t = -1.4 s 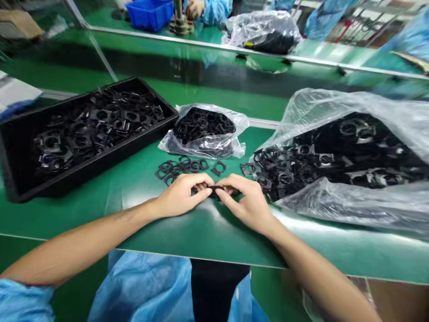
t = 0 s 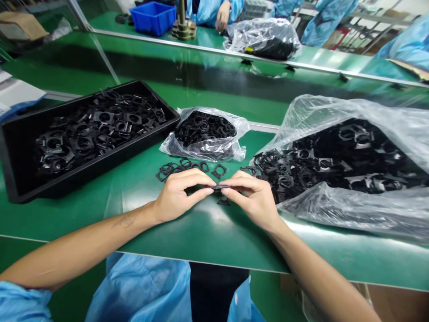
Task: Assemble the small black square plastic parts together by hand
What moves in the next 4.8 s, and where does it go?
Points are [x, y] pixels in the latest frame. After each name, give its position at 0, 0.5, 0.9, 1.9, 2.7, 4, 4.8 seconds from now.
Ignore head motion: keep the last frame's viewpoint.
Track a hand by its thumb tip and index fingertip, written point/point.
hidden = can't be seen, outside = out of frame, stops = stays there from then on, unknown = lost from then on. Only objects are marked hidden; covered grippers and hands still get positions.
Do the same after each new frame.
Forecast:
right hand: [219, 187]/[217, 185] [220, 193]/[221, 189] [220, 192]/[223, 190] [216, 192]/[222, 190] [217, 193]/[222, 191] [214, 195]/[219, 200] [208, 200]/[214, 203]

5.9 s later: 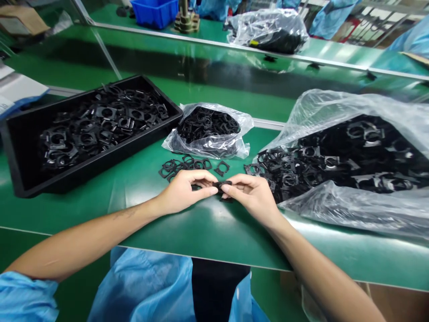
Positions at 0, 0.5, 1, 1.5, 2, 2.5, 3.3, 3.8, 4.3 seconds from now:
left hand: [218, 190]/[218, 188] [222, 187]/[215, 190] [216, 187]/[212, 191] [218, 189]/[213, 194] [217, 189]/[212, 192] [223, 198]/[221, 190] [220, 185]/[212, 182] [220, 182]/[212, 180] [220, 191]/[215, 186]

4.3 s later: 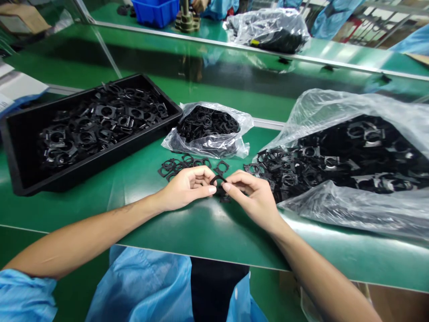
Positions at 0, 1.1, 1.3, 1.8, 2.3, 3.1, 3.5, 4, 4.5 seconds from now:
small black square plastic frame with round hole: [219, 183] [219, 187] [219, 188] [218, 193] [218, 193] [219, 185] stops
left hand: [219, 191]/[214, 185] [218, 193]/[214, 188] [219, 194]/[215, 190] [218, 197]/[214, 196] [218, 197]/[215, 196] [221, 189]/[215, 185] stops
right hand: [220, 182]/[224, 189] [218, 186]/[221, 198] [218, 187]/[222, 199] [217, 192]/[218, 202] [216, 192]/[218, 202] [217, 186]/[218, 194] stops

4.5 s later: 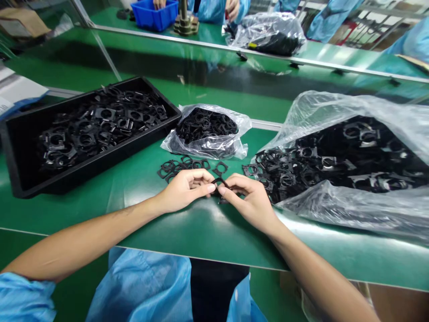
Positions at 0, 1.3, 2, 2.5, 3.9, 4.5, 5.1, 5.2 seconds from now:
left hand: [219, 188]/[216, 188] [218, 192]/[213, 193] [219, 195]/[212, 197] [220, 183]/[216, 185] [219, 179]/[215, 186] [217, 180]/[213, 188] [214, 185]/[217, 182] [213, 187]/[217, 182]

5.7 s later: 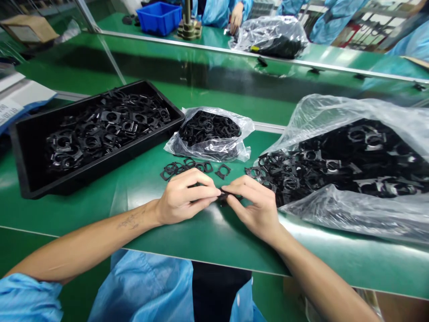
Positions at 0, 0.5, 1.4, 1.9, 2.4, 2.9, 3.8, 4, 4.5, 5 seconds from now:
small black square plastic frame with round hole: [223, 192] [220, 186] [222, 188] [221, 186] [222, 191] [222, 193] [221, 187] stops
left hand: [216, 194]/[221, 196] [215, 183]/[213, 185] [221, 184]/[218, 186] [221, 184]/[217, 185] [220, 194]/[218, 193] [222, 194]/[218, 194] [220, 187]/[217, 182] [219, 182]/[215, 178] [218, 181]/[212, 179] [220, 184]/[214, 183]
right hand: [226, 191]/[217, 190] [222, 188]/[225, 194] [225, 189]/[223, 195] [223, 188]/[227, 199] [223, 188]/[231, 201] [223, 193]/[223, 190] [223, 186]/[224, 183] stops

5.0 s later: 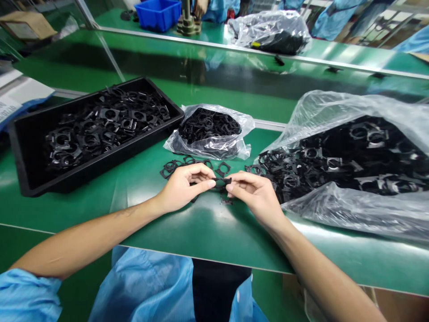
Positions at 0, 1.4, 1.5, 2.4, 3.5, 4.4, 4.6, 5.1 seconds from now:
small black square plastic frame with round hole: [221, 183] [219, 186] [219, 186] [219, 189] [219, 192] [219, 186] [212, 173] [220, 186]
left hand: [220, 182]/[214, 181] [220, 178]/[212, 184] [220, 178]/[212, 184] [216, 180]/[213, 186] [218, 184]/[214, 189] [220, 177]/[212, 185] [210, 165]/[204, 173] [217, 179]/[212, 184]
right hand: [223, 184]/[224, 182] [222, 187]/[225, 186] [222, 187]/[225, 185] [218, 192]/[221, 190] [215, 192]/[215, 196] [222, 182]/[225, 185] [222, 182]/[225, 189] [223, 182]/[229, 188]

